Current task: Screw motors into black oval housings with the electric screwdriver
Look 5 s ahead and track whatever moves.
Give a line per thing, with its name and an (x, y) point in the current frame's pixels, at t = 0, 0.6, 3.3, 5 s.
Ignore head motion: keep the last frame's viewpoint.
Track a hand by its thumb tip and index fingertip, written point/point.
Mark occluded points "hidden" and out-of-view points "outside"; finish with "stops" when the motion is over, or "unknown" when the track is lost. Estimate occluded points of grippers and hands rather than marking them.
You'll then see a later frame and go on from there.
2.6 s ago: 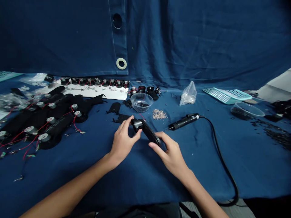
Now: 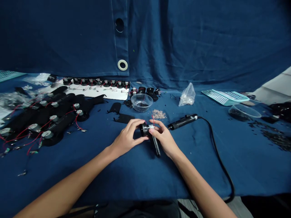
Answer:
black oval housing with fitted motor: (151, 135) (150, 132) (3, 103) hidden
silver motor on round black base with red wires: hidden hidden (274, 150) (235, 128)
left hand: (146, 138)/(145, 122) (144, 134)/(144, 120) (36, 118)/(25, 110) (81, 125)/(80, 122)
right hand: (150, 129)/(150, 121) (148, 132)/(144, 129) unknown

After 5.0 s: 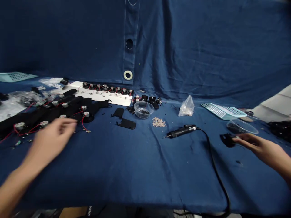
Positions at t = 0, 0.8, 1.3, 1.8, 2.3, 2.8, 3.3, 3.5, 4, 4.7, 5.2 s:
silver motor on round black base with red wires: (229, 140) (147, 144) (147, 145) (147, 144) (148, 144) (148, 144) (145, 145) (139, 146) (140, 148) stops
black oval housing plate: (127, 124) (125, 137) (124, 148) (136, 145) (139, 146) (139, 145) (136, 159) (152, 151) stops
left hand: (89, 125)/(87, 123) (130, 141)/(128, 139) (125, 156)/(129, 140) (139, 154)/(142, 145) (141, 154)/(143, 145) (140, 150)/(143, 144) (147, 147)/(147, 143) (145, 147)/(138, 144) (146, 158)/(146, 141) (142, 109)/(143, 111) (144, 116)/(140, 114)
right hand: (232, 141)/(232, 141) (145, 149)/(146, 141) (149, 146)/(148, 140) (147, 147)/(147, 143) (148, 147)/(147, 142) (144, 157)/(143, 139) (169, 126)/(161, 126) (170, 126)/(163, 127) (176, 126)/(185, 126) (185, 121)/(201, 125) (182, 120)/(198, 122)

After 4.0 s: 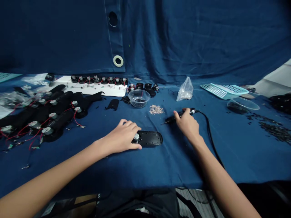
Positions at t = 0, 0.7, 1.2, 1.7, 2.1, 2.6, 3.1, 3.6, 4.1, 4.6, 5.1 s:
black corded electric screwdriver: (179, 116) (184, 113) (181, 111) (179, 111) (176, 111) (168, 114) (165, 115) stops
left hand: (143, 147)/(142, 130) (136, 98)/(138, 100) (139, 105)/(136, 103) (139, 98)/(140, 99) (148, 114)/(150, 114) (149, 125)/(153, 125) (148, 126)/(153, 126) (147, 127)/(148, 128) (149, 128)/(148, 121) (146, 127)/(147, 126) (147, 127)/(147, 127)
right hand: (173, 112)/(183, 111) (182, 106)/(199, 108) (179, 104)/(196, 105) (179, 104)/(194, 105) (176, 104)/(176, 110) (169, 106)/(167, 113) (166, 108)/(164, 115) (164, 109)/(163, 116) stops

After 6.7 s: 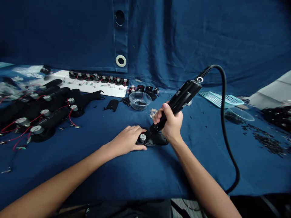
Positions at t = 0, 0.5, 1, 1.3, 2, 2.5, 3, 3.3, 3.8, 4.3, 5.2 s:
silver motor on round black base with red wires: (142, 138) (142, 138) (143, 137) (142, 138) (143, 137) (143, 138) (143, 137) (143, 138) (143, 138) (143, 138) (139, 132)
black corded electric screwdriver: (177, 104) (168, 104) (165, 106) (163, 107) (163, 106) (163, 105) (164, 106) (164, 105) (164, 105) (161, 106) (179, 122)
left hand: (146, 149)/(147, 133) (146, 149)/(146, 133) (146, 149)/(147, 131) (146, 149)/(147, 131) (147, 149)/(146, 132) (147, 149)/(146, 131) (146, 149)/(146, 132) (146, 149)/(146, 132) (147, 149)/(146, 133) (147, 148)/(146, 133) (140, 141)/(144, 123)
right hand: (164, 103)/(164, 109) (153, 109)/(156, 112) unknown

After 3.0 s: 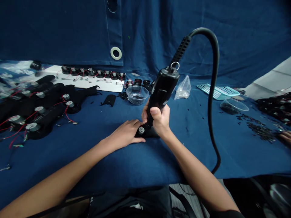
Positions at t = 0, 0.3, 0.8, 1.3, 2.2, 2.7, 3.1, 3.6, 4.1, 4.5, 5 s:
silver motor on round black base with red wires: (141, 130) (141, 130) (141, 130) (142, 130) (138, 125) (136, 120) (134, 114) (140, 116) (142, 118) (141, 119) (139, 116)
black oval housing plate: (151, 133) (151, 133) (152, 133) (152, 133) (152, 127) (152, 121) (148, 121) (149, 129) (151, 133) (149, 133) (146, 121)
black corded electric screwdriver: (161, 96) (161, 96) (160, 96) (158, 96) (177, 114) (173, 116) stops
left hand: (145, 141)/(144, 124) (145, 141)/(145, 125) (146, 141)/(144, 126) (145, 140)/(144, 126) (138, 133)/(142, 116) (135, 117)/(134, 110) (136, 119)/(131, 109) (138, 123)/(136, 107) (140, 126)/(139, 111) (139, 126)/(137, 111) (134, 122)/(128, 107)
right hand: (149, 106)/(150, 108) (150, 106)/(150, 109) (150, 106)/(148, 108) (148, 106)/(146, 109) (173, 112)/(178, 118) (154, 127)/(150, 122) (149, 129)/(146, 120) (148, 119)/(145, 111) (144, 122)/(143, 113) (144, 121)/(143, 114) (146, 124)/(144, 117)

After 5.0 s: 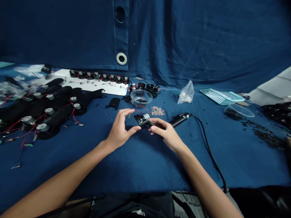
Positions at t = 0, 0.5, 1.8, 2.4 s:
silver motor on round black base with red wires: (143, 119) (142, 127) (137, 131) (137, 131)
black oval housing plate: (151, 125) (153, 129) (149, 131) (149, 131)
black corded electric screwdriver: (178, 121) (178, 121) hidden (222, 97)
left hand: (139, 126)/(134, 110) (131, 118)/(131, 124) (142, 142)/(141, 126) (143, 143)/(142, 126)
right hand: (151, 128)/(148, 121) (149, 135)/(148, 123) unknown

